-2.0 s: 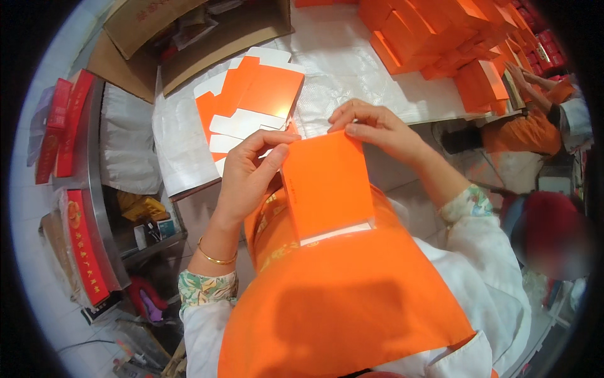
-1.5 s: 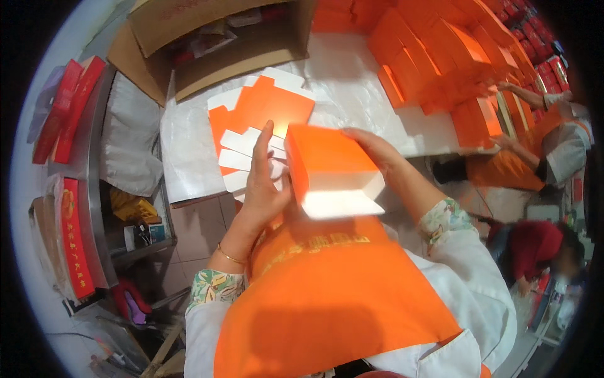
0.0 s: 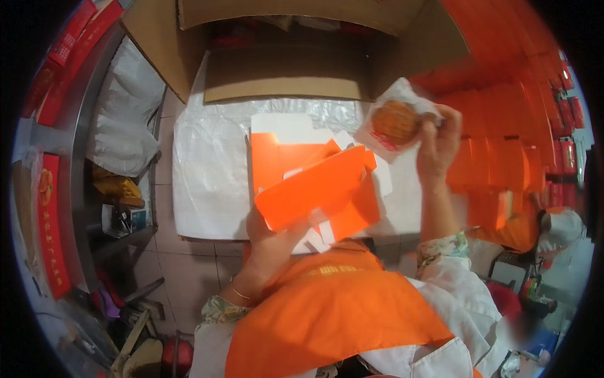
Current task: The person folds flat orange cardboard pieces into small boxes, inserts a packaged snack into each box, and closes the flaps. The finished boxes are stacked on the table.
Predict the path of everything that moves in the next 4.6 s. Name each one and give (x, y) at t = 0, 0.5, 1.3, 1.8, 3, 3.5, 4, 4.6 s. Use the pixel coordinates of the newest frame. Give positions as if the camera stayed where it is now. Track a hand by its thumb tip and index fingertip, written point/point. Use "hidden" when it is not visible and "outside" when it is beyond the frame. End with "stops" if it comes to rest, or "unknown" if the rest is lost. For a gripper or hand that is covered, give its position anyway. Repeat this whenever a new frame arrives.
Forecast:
orange cardboard box: (316, 189) (344, 213) (350, 219) (346, 195) (340, 181) (335, 185) (330, 191) (337, 185)
mooncake in clear wrapper: (394, 121) (430, 216) (394, 222) (346, 191) (343, 169) (335, 176) (333, 187) hidden
left hand: (312, 220)/(299, 200) (334, 221)/(319, 200) (325, 217)/(329, 199) (333, 209)/(317, 186) (316, 194)/(310, 147) (298, 177)/(306, 155) (301, 176)/(306, 158) (305, 173)/(317, 161)
right hand: (427, 117)/(431, 108) (471, 196)/(481, 192) (440, 193)/(452, 198) (408, 194)/(406, 173) (372, 182)/(375, 143) (391, 169)/(368, 144) (375, 170)/(365, 167) (367, 162)/(368, 138)

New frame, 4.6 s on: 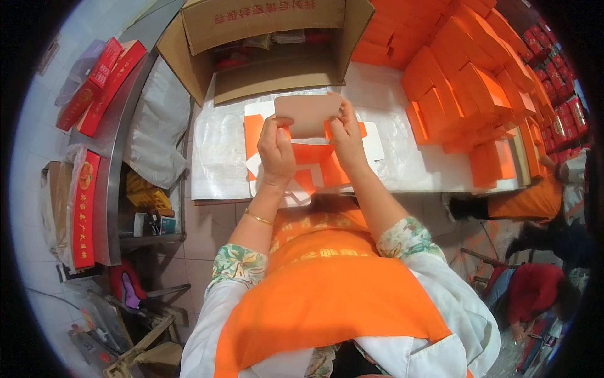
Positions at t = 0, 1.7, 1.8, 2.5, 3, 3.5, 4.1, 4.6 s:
orange cardboard box: (310, 140) (338, 240) (341, 233) (349, 232) (353, 236) (351, 237) (349, 239) (352, 230)
left hand: (279, 129)/(289, 122) (317, 202)/(332, 203) (318, 200)/(336, 203) (340, 227)/(343, 206) (335, 220)/(351, 207) (334, 219)/(351, 210) (334, 231)/(350, 218) (330, 232)/(326, 206)
right hand: (332, 119)/(329, 101) (367, 207)/(350, 202) (368, 206)/(351, 201) (370, 229)/(360, 205) (373, 222)/(366, 207) (379, 223)/(362, 211) (379, 235)/(362, 219) (385, 226)/(368, 211)

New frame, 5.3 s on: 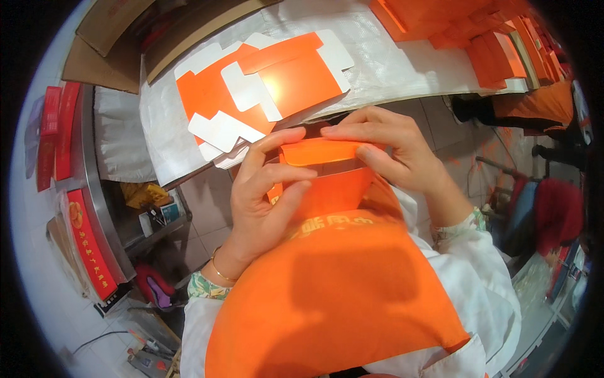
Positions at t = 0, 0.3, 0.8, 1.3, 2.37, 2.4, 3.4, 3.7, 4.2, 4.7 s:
orange cardboard box: (326, 174) (323, 173) (320, 172) (320, 174) (308, 177) (305, 179) (517, 52) (518, 52) (526, 48) (532, 65)
left hand: (305, 183)/(311, 175) (309, 185)/(314, 175) (310, 180)/(309, 173) (308, 182)/(289, 154) (288, 186)/(271, 156) (287, 182)/(269, 153) (273, 136)/(259, 106) (272, 138)/(262, 110) (270, 143)/(261, 118) (275, 138)/(268, 114)
right hand: (363, 149)/(332, 133) (358, 152)/(324, 138) (356, 157)/(325, 142) (359, 156)/(326, 143) (341, 191)/(337, 154) (337, 193)/(333, 159) (526, 61)/(525, 65) (527, 64)/(530, 71) (503, 59)/(521, 48) (529, 75)/(531, 67)

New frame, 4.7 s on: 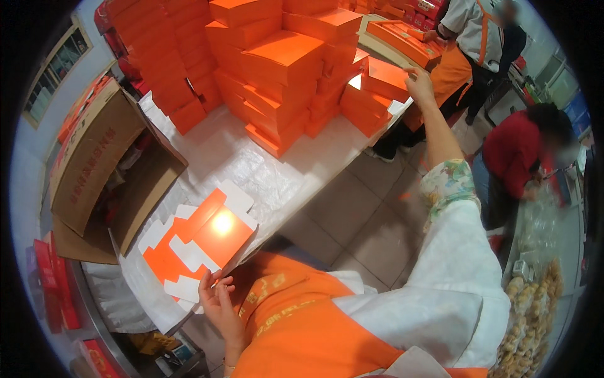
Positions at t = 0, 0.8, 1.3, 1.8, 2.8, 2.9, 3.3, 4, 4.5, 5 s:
orange cardboard box: (385, 80) (373, 77) (367, 85) stops
orange cardboard box: (215, 230) (215, 230) (215, 230) (215, 230) (215, 230) (215, 230) (215, 230) (181, 246) (181, 283) (150, 276)
left hand: (220, 285)/(209, 270) (222, 282)/(213, 267) (200, 288)/(191, 276) (166, 302)/(151, 289) (179, 297)/(163, 282) (172, 294)/(161, 280) (180, 273)/(163, 257) (159, 245)/(154, 235) (155, 257)/(162, 246) (140, 280)/(139, 273)
right hand: (402, 80)/(401, 70) (392, 62)/(387, 69) (405, 79)/(399, 82) (340, 269)/(346, 269) (313, 273)/(321, 273) (309, 268)/(316, 269) (271, 215)/(271, 199) (191, 215)/(180, 191) (172, 239)/(147, 240) (138, 207)/(134, 185)

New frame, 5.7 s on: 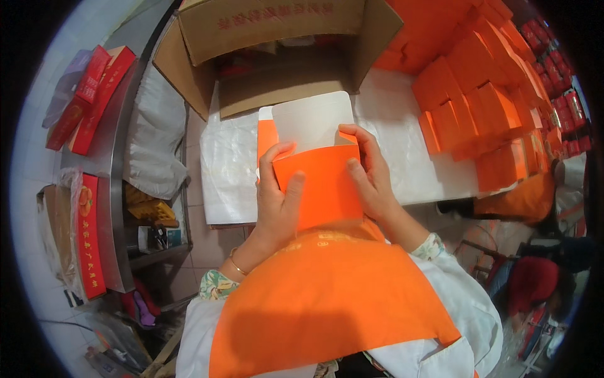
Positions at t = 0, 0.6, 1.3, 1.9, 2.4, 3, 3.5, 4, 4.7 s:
orange cardboard box: (319, 180) (295, 161) (298, 171) (333, 212) (336, 212) (341, 212) (344, 213) (342, 207) (335, 212)
left hand: (301, 173)/(287, 146) (260, 111)/(264, 109) (286, 135)/(284, 137) (308, 174)/(308, 177) (322, 191)/(330, 177) (328, 190)/(339, 182) (323, 197)/(339, 188) (303, 193)/(333, 182) (315, 199)/(333, 188)
right hand: (346, 159)/(345, 130) (326, 111)/(323, 121) (326, 138)/(323, 151) (355, 178)/(349, 185) (363, 188)/(350, 174) (378, 195)/(356, 179) (380, 200)/(358, 187) (389, 178)/(356, 177) (374, 201)/(352, 187)

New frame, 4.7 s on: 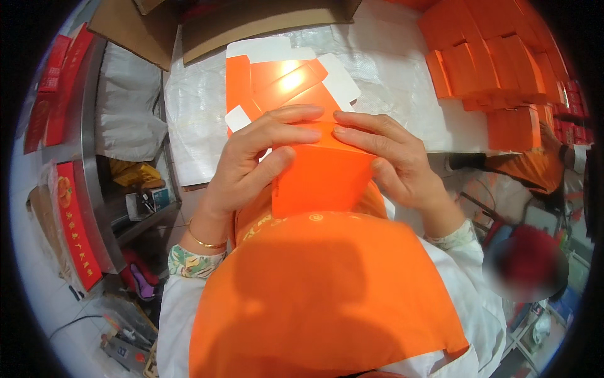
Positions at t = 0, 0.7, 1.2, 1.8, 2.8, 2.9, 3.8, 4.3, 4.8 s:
orange cardboard box: (321, 170) (316, 91) (304, 124) (261, 78) (247, 106) (234, 103) (235, 95) (242, 95) (260, 91)
mooncake in clear wrapper with red label: hidden hidden hidden hidden hidden hidden outside (324, 30) (356, 31)
left hand: (293, 152)/(317, 137) (293, 140)/(263, 90) (272, 165)/(201, 70) (266, 123)/(215, 93) (234, 121)/(226, 98) (228, 121)/(219, 98) (230, 122)/(220, 97) (236, 115)/(218, 93) (269, 116)/(229, 96)
right hand: (375, 154)/(344, 134) (367, 80)/(345, 69) (314, 90)/(297, 101) (295, 116)/(286, 96) outside outside outside (315, 32)/(320, 9) (359, 10)/(356, 1)

